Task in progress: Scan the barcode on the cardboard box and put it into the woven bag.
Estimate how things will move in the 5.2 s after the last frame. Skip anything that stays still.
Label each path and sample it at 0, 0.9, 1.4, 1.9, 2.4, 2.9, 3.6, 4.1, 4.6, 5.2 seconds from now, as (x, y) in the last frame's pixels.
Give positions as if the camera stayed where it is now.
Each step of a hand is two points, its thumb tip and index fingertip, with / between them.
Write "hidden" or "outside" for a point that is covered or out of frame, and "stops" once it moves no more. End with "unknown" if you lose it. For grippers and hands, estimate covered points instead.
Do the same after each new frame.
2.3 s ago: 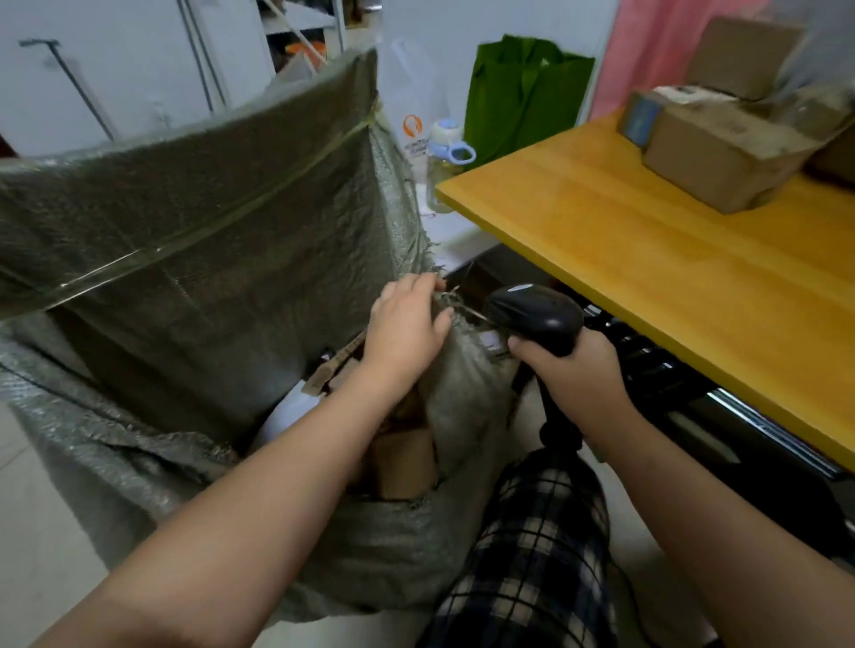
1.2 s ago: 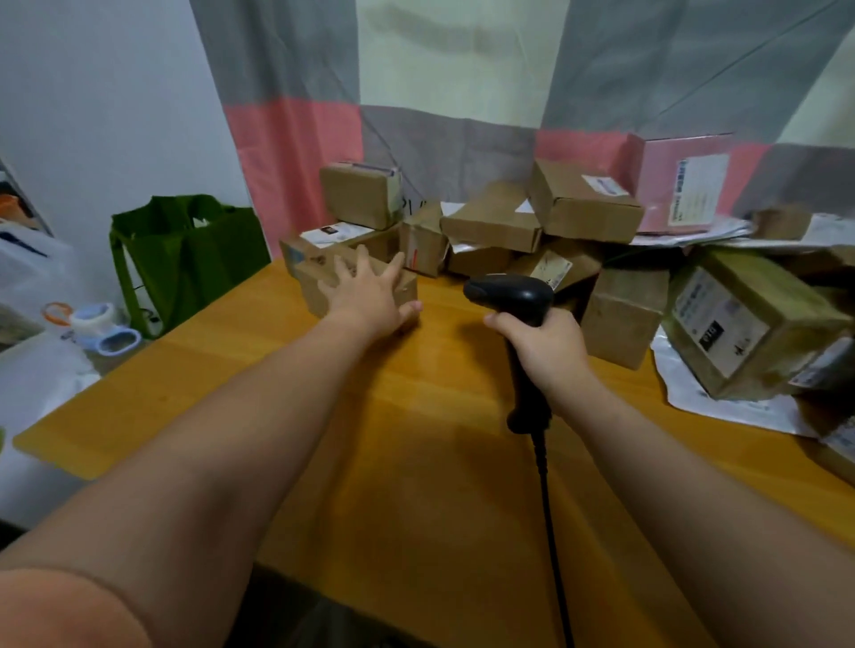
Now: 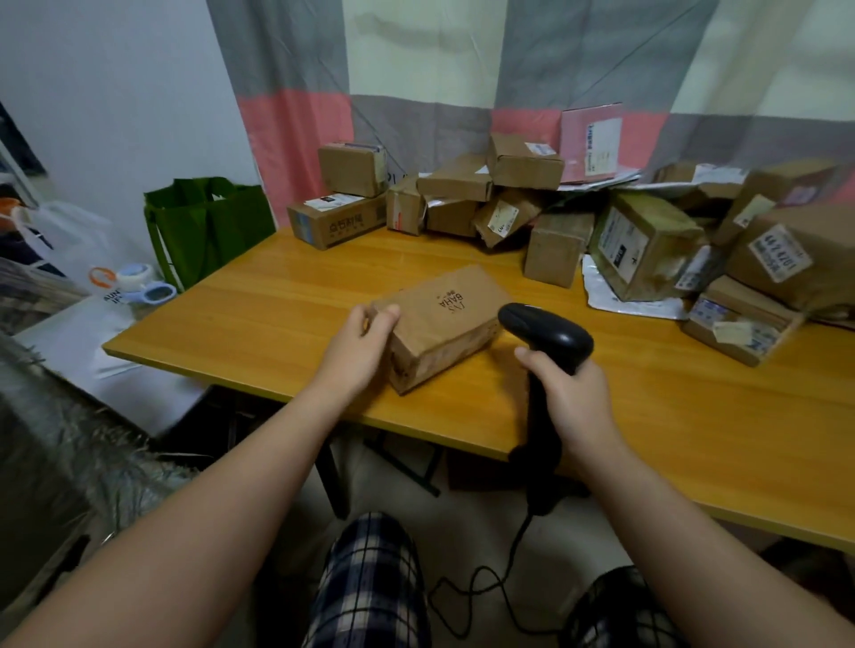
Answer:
black handheld barcode scanner: (548, 361) (551, 329) (571, 348) (548, 340) (546, 341) (537, 343) (167, 524) (232, 495) (268, 464) (296, 449)
large gray-green woven bag: (60, 481) (60, 481) (60, 481) (60, 481) (60, 481) (60, 481) (60, 481) outside outside outside
cardboard box with 070 label and black handwriting: (441, 325) (455, 313) (463, 310) (448, 297) (446, 296) (445, 297) outside (30, 620) (86, 598) (176, 594)
left hand: (395, 304)/(387, 312) (477, 263)/(453, 232) (481, 323)/(408, 241) (458, 306)/(403, 272) (455, 301)/(404, 268) (457, 305)/(399, 268) (1, 639)/outside (66, 632)/outside (105, 566)/(48, 572) (147, 510)/(126, 487)
right hand: (514, 343)/(528, 345) (515, 320)/(523, 319) (533, 341)/(538, 333) (505, 337)/(523, 328) (499, 337)/(519, 329) (493, 347)/(506, 329) (131, 570)/(135, 526) (216, 545)/(224, 508) (229, 515)/(233, 489) (276, 484)/(293, 449)

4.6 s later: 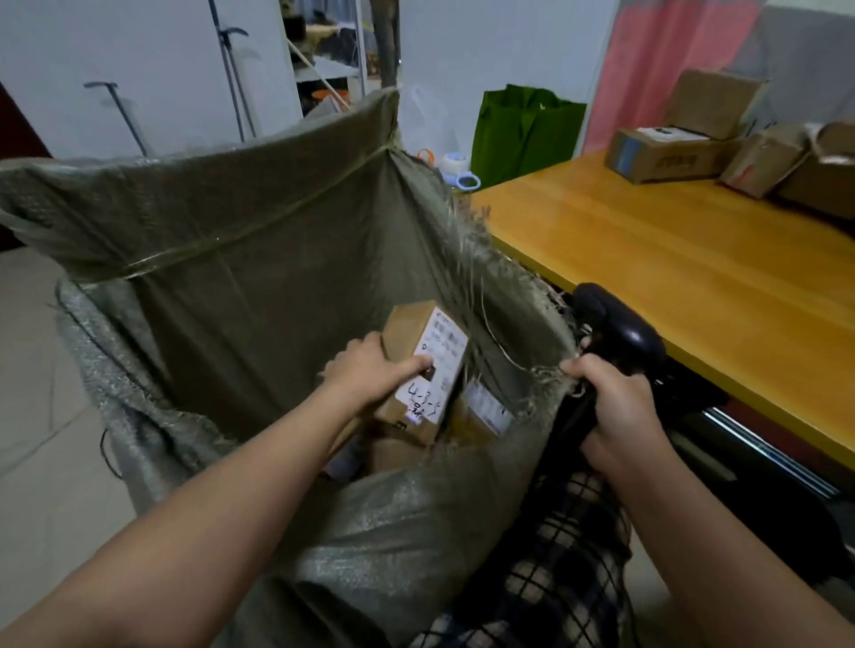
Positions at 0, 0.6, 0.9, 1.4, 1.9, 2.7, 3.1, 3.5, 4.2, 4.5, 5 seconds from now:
black handheld barcode scanner: (612, 341) (595, 348) (775, 344) outside outside outside outside outside outside outside outside
large gray-green woven bag: (301, 361) (317, 349) (590, 273) stops
cardboard box with 070 label and black handwriting: (421, 370) (464, 405) stops
left hand: (432, 358)/(385, 343) (469, 333)/(453, 312) (638, 308)/(621, 282) outside outside outside outside outside outside outside outside/(809, 252)
right hand: (557, 366)/(569, 347) (570, 367)/(588, 347) (728, 353)/(742, 347) outside outside outside outside outside outside outside outside

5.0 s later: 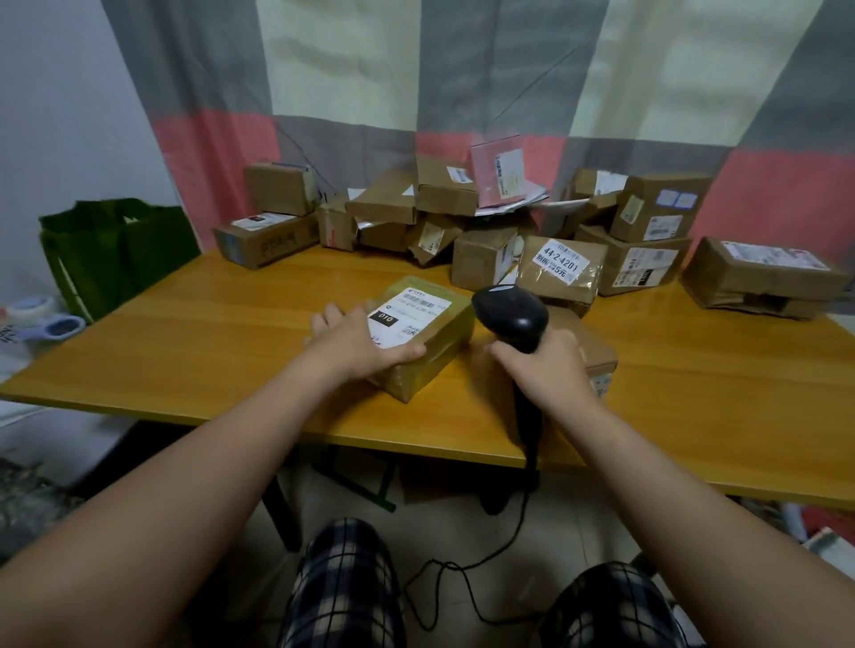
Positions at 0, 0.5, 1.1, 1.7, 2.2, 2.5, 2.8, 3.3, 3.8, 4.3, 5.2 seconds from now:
black handheld barcode scanner: (516, 334) (480, 343) (477, 338) (480, 340) (371, 373) (187, 493) (124, 558) (65, 633) (81, 636) (429, 395) (545, 373)
large gray-green woven bag: (40, 514) (40, 514) (40, 514) (40, 514) (40, 514) (40, 514) (40, 514) outside outside stops
box wrapped in yellow-green tape: (417, 334) (415, 320) (397, 306) (397, 301) (284, 339) outside outside outside outside outside hidden
small cardboard box with red handwriting: (585, 354) (585, 354) (585, 354) (585, 354) (585, 354) (585, 354) (585, 354) (585, 354) (585, 354) (585, 354) (463, 355)
left hand: (424, 344)/(362, 304) (391, 313)/(371, 326) (390, 342)/(344, 300) (387, 334)/(343, 294) (296, 395)/(226, 348) (66, 604)/outside outside outside outside (338, 433)/(322, 387) (448, 337)/(420, 332)
right hand: (483, 340)/(497, 348) (445, 351)/(452, 335) (444, 345)/(455, 363) (446, 347)/(456, 368) (337, 397)/(352, 411) (176, 554)/(176, 526) (97, 629)/(124, 548) outside/(79, 631) outside/(86, 641) (395, 415)/(413, 392) (515, 356)/(514, 349)

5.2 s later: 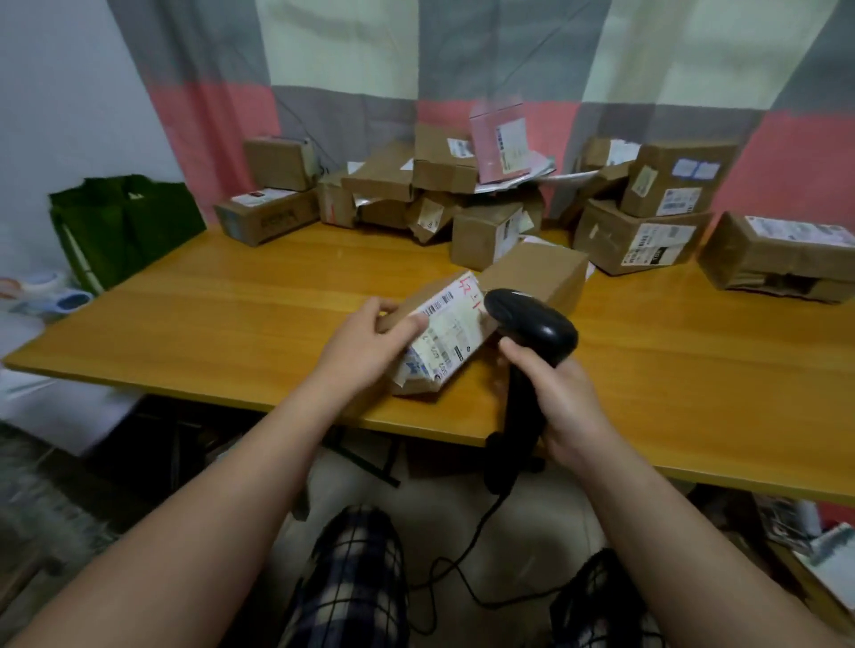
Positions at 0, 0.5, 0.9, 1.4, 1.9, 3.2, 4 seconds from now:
black handheld barcode scanner: (530, 354) (463, 336) (472, 313) (442, 311) (450, 320) (141, 505) outside
large gray-green woven bag: (47, 514) (47, 514) (47, 514) (47, 514) (47, 514) (47, 514) outside
small cardboard box with red handwriting: (436, 334) (391, 340) (398, 334) (375, 325) (370, 302) outside outside
left hand: (430, 316)/(406, 310) (368, 323)/(369, 320) (384, 335)/(360, 292) (361, 306)/(329, 299) (370, 302)/(340, 249) outside outside
right hand: (498, 336)/(499, 329) (430, 329)/(437, 308) (437, 301)/(450, 287) (405, 305)/(415, 291) (417, 326)/(432, 308) (85, 575)/(99, 525) outside/(63, 646)

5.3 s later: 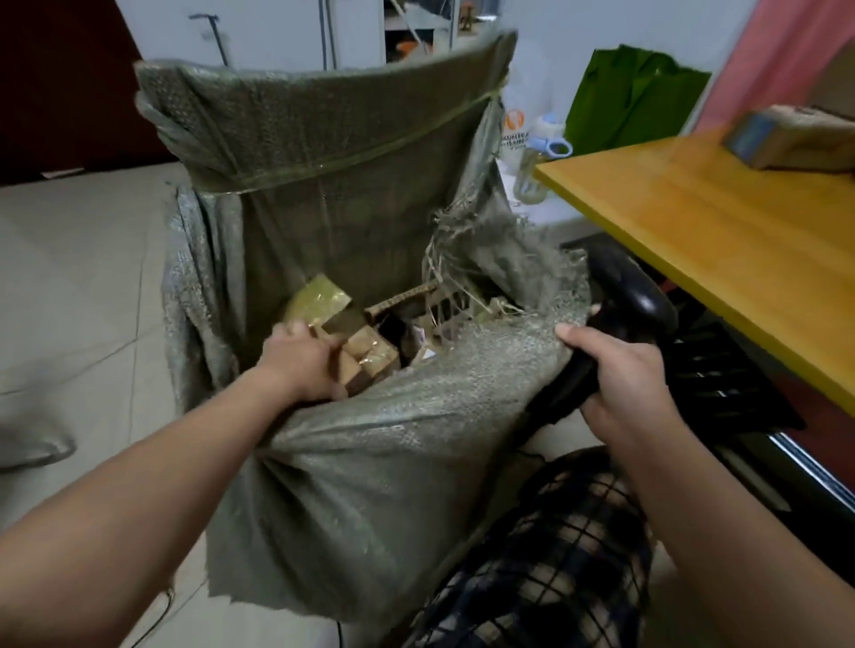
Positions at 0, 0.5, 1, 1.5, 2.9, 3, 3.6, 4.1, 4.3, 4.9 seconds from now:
black handheld barcode scanner: (617, 307) (616, 336) (565, 315) (675, 363) outside outside outside outside outside outside
large gray-green woven bag: (354, 327) (363, 324) (363, 328) (375, 302) hidden hidden (635, 271) stops
left hand: (352, 384)/(348, 328) (514, 388)/(498, 364) (466, 343)/(462, 339) (569, 349)/(557, 346) outside outside outside outside outside outside
right hand: (553, 327)/(558, 312) (550, 368)/(559, 340) (526, 360)/(531, 354) (633, 384)/(641, 373) outside outside outside outside outside outside

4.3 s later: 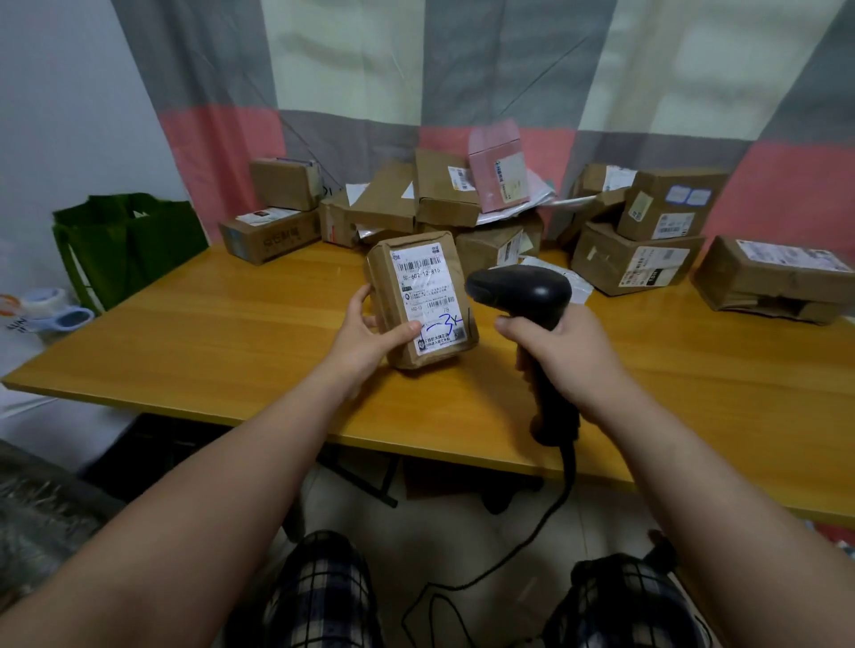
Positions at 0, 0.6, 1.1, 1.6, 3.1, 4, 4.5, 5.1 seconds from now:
black handheld barcode scanner: (534, 321) (530, 296) (394, 333) (45, 579) (433, 340) (481, 346) (456, 376) (456, 389)
taped cardboard box with blue handwriting: (421, 299) (406, 295) (285, 332) outside outside stops
shallow cardboard box with orange-marked label: (446, 190) (446, 190) (446, 190) (446, 190) (446, 190) (390, 361) (376, 369) (360, 402)
left hand: (422, 327)/(371, 282) (414, 320)/(358, 275) (303, 365)/(231, 307) outside (341, 358)/(311, 321) (368, 335)/(348, 315) (383, 365)/(339, 341) (346, 374)/(303, 355)
right hand: (492, 317)/(505, 339) (485, 287)/(498, 321) (345, 335)/(368, 371) outside/(26, 637) (400, 335)/(416, 357) (449, 328)/(458, 329) (418, 366)/(421, 364) (422, 379)/(429, 370)

